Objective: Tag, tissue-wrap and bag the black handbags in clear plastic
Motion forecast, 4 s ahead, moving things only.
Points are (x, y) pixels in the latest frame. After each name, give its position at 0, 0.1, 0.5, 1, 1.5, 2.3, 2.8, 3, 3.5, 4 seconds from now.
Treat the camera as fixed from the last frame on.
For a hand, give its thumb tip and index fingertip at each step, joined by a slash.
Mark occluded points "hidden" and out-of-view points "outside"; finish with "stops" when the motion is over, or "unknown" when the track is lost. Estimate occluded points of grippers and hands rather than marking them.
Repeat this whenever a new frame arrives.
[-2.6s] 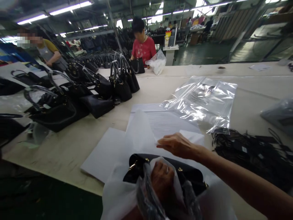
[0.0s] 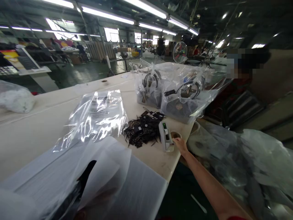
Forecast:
black handbag: hidden hidden hidden (69, 207) (75, 201) outside outside outside outside outside
white tissue sheet: hidden hidden hidden (92, 194) (94, 196) (76, 202) (74, 204) (73, 204) (71, 205) (71, 205)
black hang tag: hidden hidden hidden hidden hidden hidden hidden (149, 129) (142, 153) (135, 180)
small strip of tape: (170, 138) (171, 140) (173, 147) (149, 180) hidden hidden hidden hidden hidden hidden

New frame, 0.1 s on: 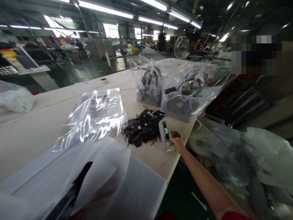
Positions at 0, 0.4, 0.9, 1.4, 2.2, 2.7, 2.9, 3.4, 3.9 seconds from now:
black handbag: hidden hidden (67, 208) (73, 202) outside outside outside outside outside
white tissue sheet: hidden hidden (91, 193) (93, 196) (75, 203) (73, 204) (72, 204) (69, 205) (69, 205)
black hang tag: hidden hidden hidden hidden hidden hidden (149, 129) (140, 154) (132, 183)
small strip of tape: (170, 140) (173, 147) (147, 182) hidden hidden hidden hidden hidden hidden

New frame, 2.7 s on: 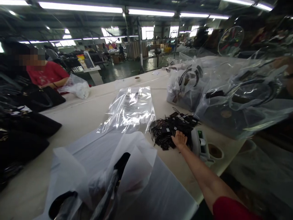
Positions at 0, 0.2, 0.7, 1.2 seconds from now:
black hang tag: hidden (180, 134) (174, 160) (165, 189)
right hand: (173, 136)/(175, 134) (178, 134)/(177, 135) (182, 163)/(179, 165) (175, 199)/(171, 198)

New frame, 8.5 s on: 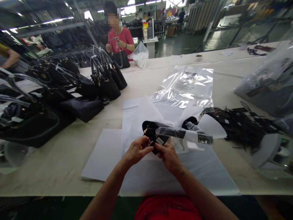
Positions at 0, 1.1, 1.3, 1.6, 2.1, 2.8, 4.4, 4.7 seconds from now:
black handbag: (171, 132) (171, 132) (171, 132) (171, 132) (171, 132) (169, 130) hidden (165, 142)
white tissue sheet: (169, 137) (169, 137) (169, 137) (169, 137) (169, 137) (172, 139) hidden (174, 142)
black hang tag: (160, 142) (159, 128) (159, 128) (158, 128) (158, 131) (131, 147) hidden hidden
left hand: (153, 148)/(150, 146) (157, 149)/(150, 141) (154, 144)/(149, 142) (150, 136)/(148, 138) (150, 133)/(148, 135) (125, 153)/(124, 155) unknown
right hand: (155, 144)/(155, 145) (153, 131)/(154, 132) (153, 131)/(154, 132) (153, 131)/(153, 134) (154, 137)/(152, 138) (160, 140)/(159, 135) unknown

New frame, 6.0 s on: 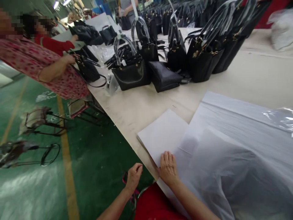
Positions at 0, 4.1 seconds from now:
white card sheet: (164, 137) outside
left hand: (142, 166)/(143, 168) (227, 172)/(215, 156)

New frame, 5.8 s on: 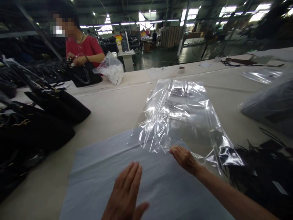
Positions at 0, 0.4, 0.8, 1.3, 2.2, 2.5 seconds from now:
clear plastic bag: (179, 119) (174, 125) (164, 127) (159, 132) (146, 146) (151, 156)
left hand: (142, 184)/(144, 164) (139, 154)/(140, 155) (126, 167)/(130, 169) (150, 170)/(146, 167) (91, 197)/(90, 191) (97, 203)/(97, 203)
right hand: (170, 152)/(168, 151) (173, 162)/(169, 163) (165, 167)/(173, 164) (162, 161)/(172, 165) (206, 186)/(207, 179) (214, 189)/(215, 190)

